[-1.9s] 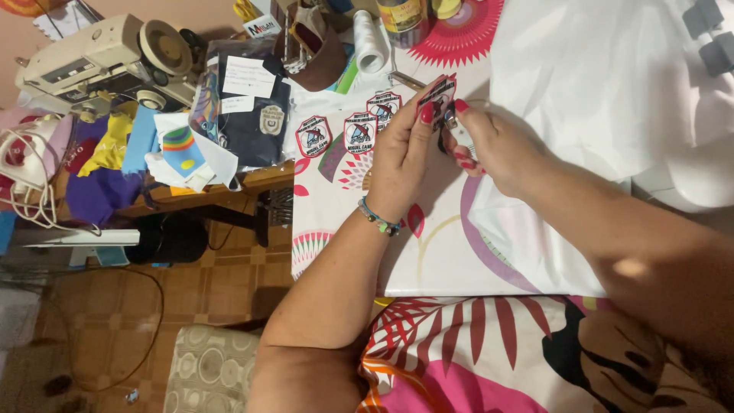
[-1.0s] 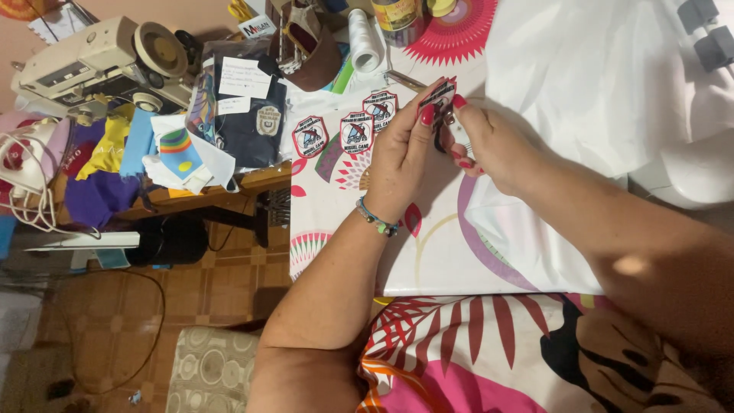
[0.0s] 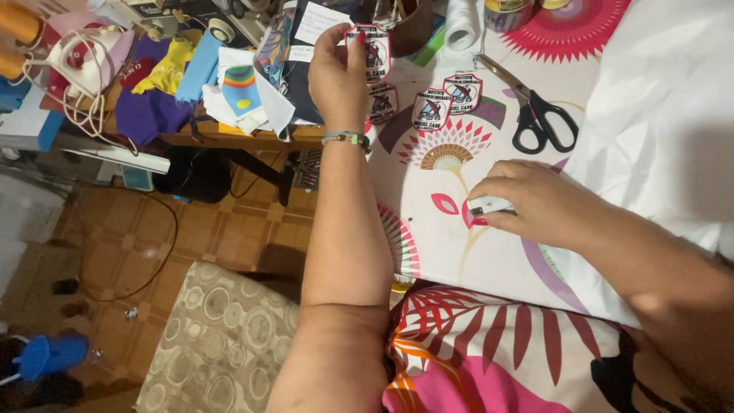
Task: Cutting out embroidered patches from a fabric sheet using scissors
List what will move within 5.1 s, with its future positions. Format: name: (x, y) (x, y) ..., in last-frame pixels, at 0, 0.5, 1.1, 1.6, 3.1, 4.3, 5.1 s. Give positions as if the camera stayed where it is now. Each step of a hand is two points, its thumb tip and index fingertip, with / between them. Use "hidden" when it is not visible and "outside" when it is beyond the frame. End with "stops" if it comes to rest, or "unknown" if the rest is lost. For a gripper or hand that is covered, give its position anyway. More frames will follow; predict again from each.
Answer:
red-edged embroidered patch: (369, 53) (430, 90) (446, 93) (462, 96) (473, 123) (509, 153) (514, 161)
left hand: (357, 40)/(351, 31) (431, 95)/(414, 87) (443, 114)/(419, 94) (469, 74)/(448, 86) (487, 117)/(462, 95) (532, 102)/(541, 141) (537, 120)/(552, 123)
right hand: (485, 220)/(471, 201) (484, 220)/(471, 202) (486, 222)/(474, 201) (481, 221)/(470, 204) (502, 161)/(518, 123) (508, 168)/(509, 157) (511, 146)/(498, 151)

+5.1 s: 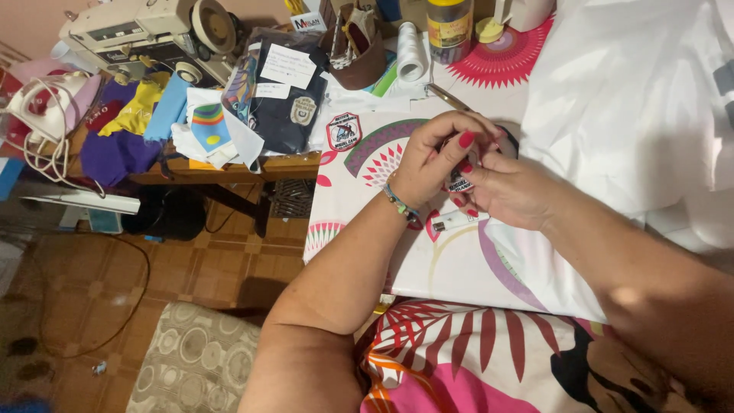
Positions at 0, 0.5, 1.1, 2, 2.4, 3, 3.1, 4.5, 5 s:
red-edged embroidered patch: (461, 174) (467, 155) (385, 92) hidden hidden (345, 130) stops
left hand: (475, 138)/(489, 140) (441, 125)/(472, 86) (371, 85)/(376, 88) (358, 114)/(340, 107) (361, 119)/(344, 106) (413, 116)/(416, 90) (415, 117)/(418, 91) outside unknown
right hand: (461, 162)/(451, 168) (465, 151)/(457, 152) (473, 150)/(470, 157) (464, 181)/(453, 171) (541, 314)/(523, 302) outside outside outside outside

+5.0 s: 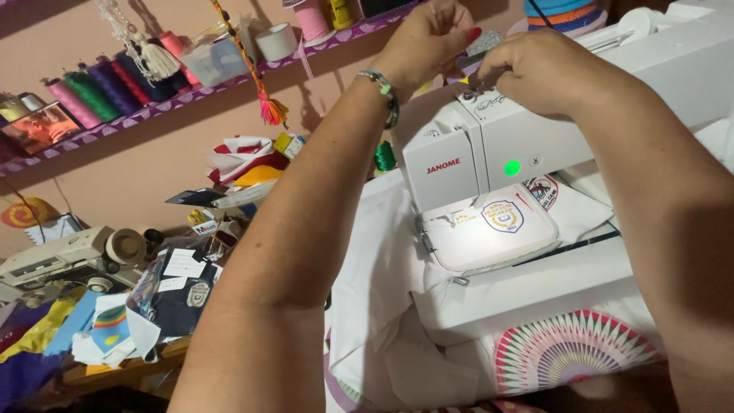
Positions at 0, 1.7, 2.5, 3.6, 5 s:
left hand: (480, 31)/(470, 40) (387, 50)/(381, 31) (214, 191)/(214, 196) (440, 94)/(423, 96) (439, 253)/(443, 255)

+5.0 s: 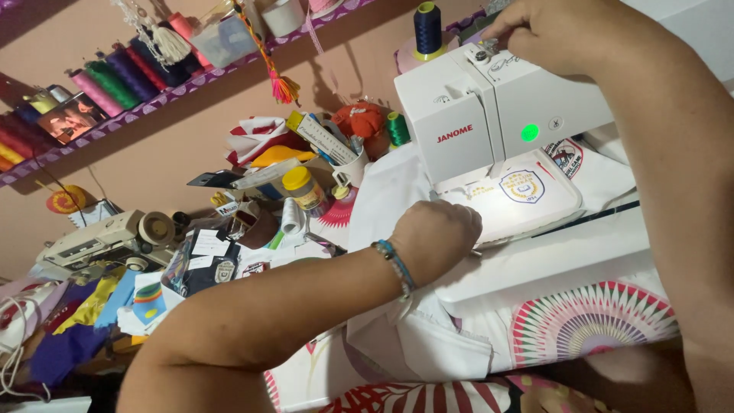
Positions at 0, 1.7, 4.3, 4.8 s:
left hand: (452, 225)/(456, 227) (484, 244)/(497, 240) (334, 301)/(370, 333) (357, 297)/(380, 333)
right hand: (519, 36)/(485, 40) (566, 219)/(533, 188) unknown

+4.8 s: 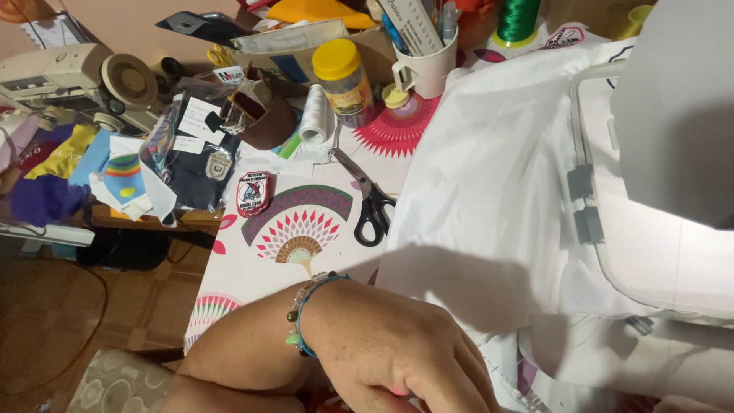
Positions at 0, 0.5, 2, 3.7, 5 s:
left hand: (434, 412)/outside (509, 351)/(577, 315) (602, 225)/(598, 209) (602, 203)/(609, 172) (582, 161)/(605, 136)

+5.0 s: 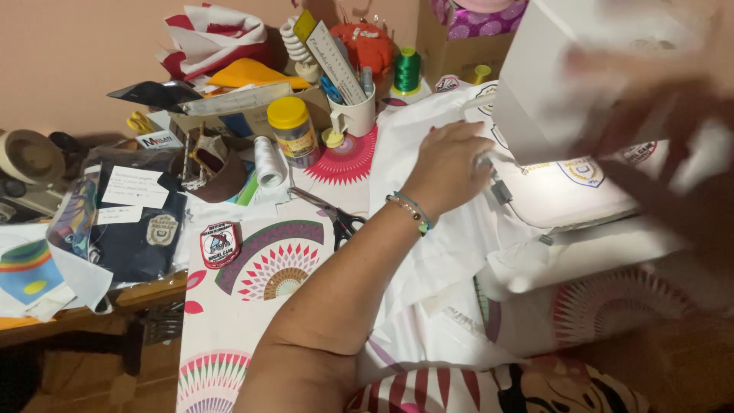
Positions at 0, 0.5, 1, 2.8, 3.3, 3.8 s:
left hand: (489, 171)/(498, 152) (465, 93)/(479, 101) (473, 62)/(501, 60) (186, 410)/(183, 410) (263, 376)/(267, 379) (208, 392)/(213, 395)

